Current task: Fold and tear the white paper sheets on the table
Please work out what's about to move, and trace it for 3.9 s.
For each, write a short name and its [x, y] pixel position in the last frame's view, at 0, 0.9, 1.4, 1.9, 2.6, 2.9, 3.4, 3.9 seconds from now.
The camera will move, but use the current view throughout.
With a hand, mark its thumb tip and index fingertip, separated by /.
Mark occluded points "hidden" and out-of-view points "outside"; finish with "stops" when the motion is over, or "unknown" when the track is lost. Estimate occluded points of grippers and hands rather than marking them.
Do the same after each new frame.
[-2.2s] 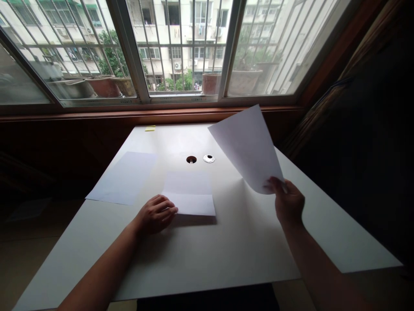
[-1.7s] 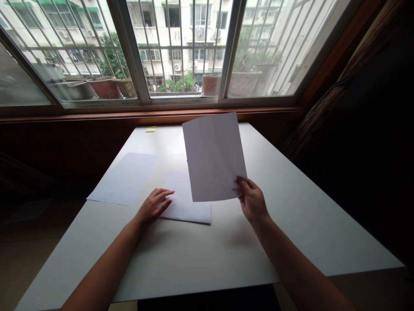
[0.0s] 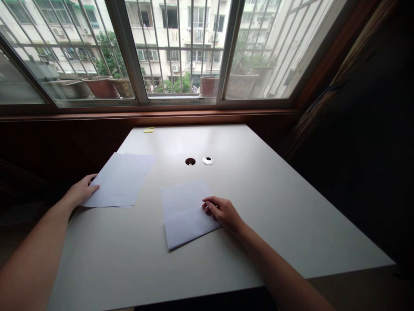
white paper sheet with a fold: [190, 213] [191, 209] [193, 199] [194, 195] [194, 191] [193, 190] [192, 193] [192, 193]
flat white paper sheet: [122, 181] [126, 178] [129, 177] stops
left hand: [100, 184]/[96, 175] [145, 196]/[148, 184] [157, 194]/[163, 189] [187, 222]/[193, 216] [187, 214]/[192, 213] stops
right hand: [208, 203]/[203, 203] [209, 204]/[204, 203] [211, 204]/[205, 203] [209, 205]/[203, 203] [201, 213]/[196, 213] [201, 213]/[196, 212] [203, 216]/[198, 215] [228, 214]/[222, 212]

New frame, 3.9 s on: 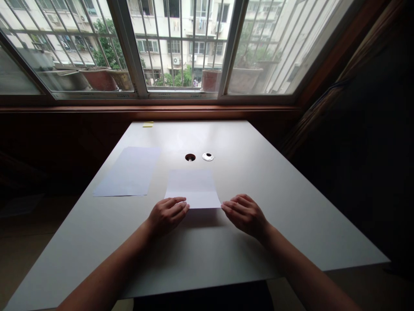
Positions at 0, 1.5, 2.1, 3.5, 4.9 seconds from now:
white paper sheet with a fold: [192, 189] [192, 188] [201, 183] [194, 186] [189, 183]
left hand: [185, 210]/[190, 209] [185, 208]/[188, 206] [167, 197]/[172, 198] [189, 209]/[195, 208] [182, 202]/[187, 199]
right hand: [228, 210]/[222, 209] [207, 206]/[201, 204] [219, 199]/[214, 197] [203, 211]/[197, 209] [221, 197]/[215, 193]

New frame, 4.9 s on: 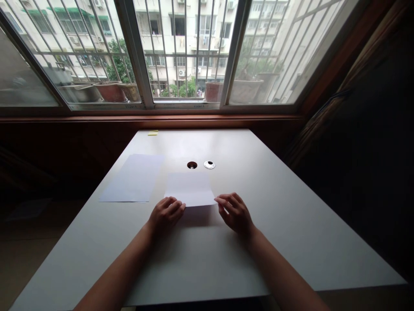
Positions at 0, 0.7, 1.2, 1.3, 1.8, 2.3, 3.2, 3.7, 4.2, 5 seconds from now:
left hand: [182, 209]/[187, 207] [182, 210]/[186, 208] [189, 213]/[192, 212] [189, 214]/[193, 213] [190, 218]/[194, 217] [182, 212]/[186, 211] [180, 209]/[186, 208] [193, 217]/[198, 215] [184, 210]/[188, 210] [189, 215]/[195, 210]
right hand: [221, 206]/[214, 201] [212, 213]/[206, 204] [202, 211]/[199, 210] [202, 213]/[198, 212] [200, 218]/[196, 217] [212, 212]/[209, 213] [209, 210]/[205, 208] [202, 216]/[200, 215] [212, 208]/[207, 209] [209, 211]/[205, 212]

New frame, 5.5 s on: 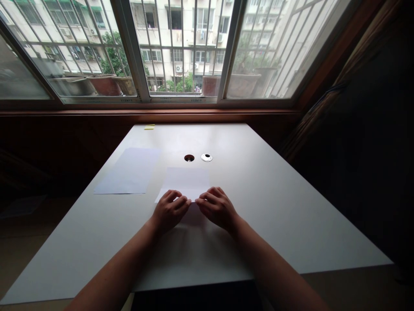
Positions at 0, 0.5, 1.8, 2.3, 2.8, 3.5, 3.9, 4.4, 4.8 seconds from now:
white paper sheet with a fold: [185, 183] [174, 180] [195, 180] [195, 178] [185, 184] [184, 184] [183, 184] [177, 180] [182, 182]
left hand: [188, 204]/[192, 203] [176, 196]/[180, 194] [173, 196]/[177, 195] [169, 193]/[172, 187] [188, 204]/[190, 204] [188, 204]/[191, 204] [188, 204]/[191, 203] [177, 199]/[181, 197] [183, 201]/[187, 199]
right hand: [200, 204]/[197, 204] [217, 192]/[214, 191] [215, 192]/[210, 189] [212, 193]/[208, 190] [201, 203]/[197, 201] [200, 203]/[197, 203] [200, 203]/[197, 203] [219, 190]/[217, 190] [209, 196]/[206, 191]

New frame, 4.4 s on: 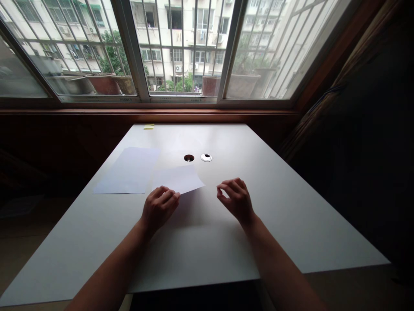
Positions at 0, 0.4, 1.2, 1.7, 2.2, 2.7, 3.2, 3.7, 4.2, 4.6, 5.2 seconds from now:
white paper sheet with a fold: [177, 180] [183, 182] [188, 182] [202, 174] [187, 183] [189, 184] [190, 184] [179, 178] [190, 182] [196, 177] [198, 163]
left hand: [178, 198]/[181, 196] [184, 201]/[187, 199] [184, 202]/[187, 201] [163, 190]/[166, 189] [181, 200]/[184, 197] [185, 203]/[190, 201] [183, 201]/[189, 200] [172, 193]/[177, 189] [178, 199]/[185, 195] [164, 190]/[168, 186] [168, 186]/[165, 175]
right hand: [220, 189]/[217, 190] [210, 196]/[206, 191] [208, 196]/[203, 194] [226, 186]/[221, 182] [207, 196]/[203, 195] [198, 204]/[193, 202] [200, 202]/[195, 201] [223, 187]/[219, 184] [212, 194]/[207, 190] [221, 186]/[218, 184] [226, 179]/[227, 179]

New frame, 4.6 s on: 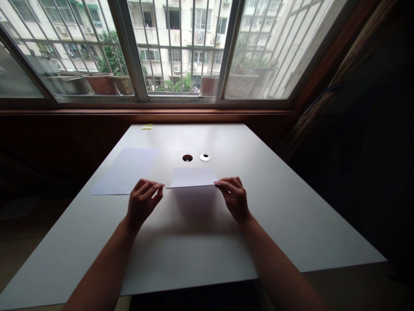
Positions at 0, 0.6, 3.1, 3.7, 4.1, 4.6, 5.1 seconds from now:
white paper sheet with a fold: [193, 177] [195, 162] [195, 193] [187, 189] [184, 188] [184, 190] [184, 185]
left hand: [161, 190]/[166, 186] [165, 186]/[163, 175] [157, 187]/[161, 176] [170, 201]/[183, 187] [162, 196]/[179, 185] [166, 195]/[180, 186] [170, 195]/[176, 188]
right hand: [219, 186]/[215, 184] [224, 179]/[225, 178] [220, 183]/[223, 173] [211, 186]/[208, 181] [216, 182]/[211, 181] [215, 183]/[211, 181] [226, 180]/[223, 173]

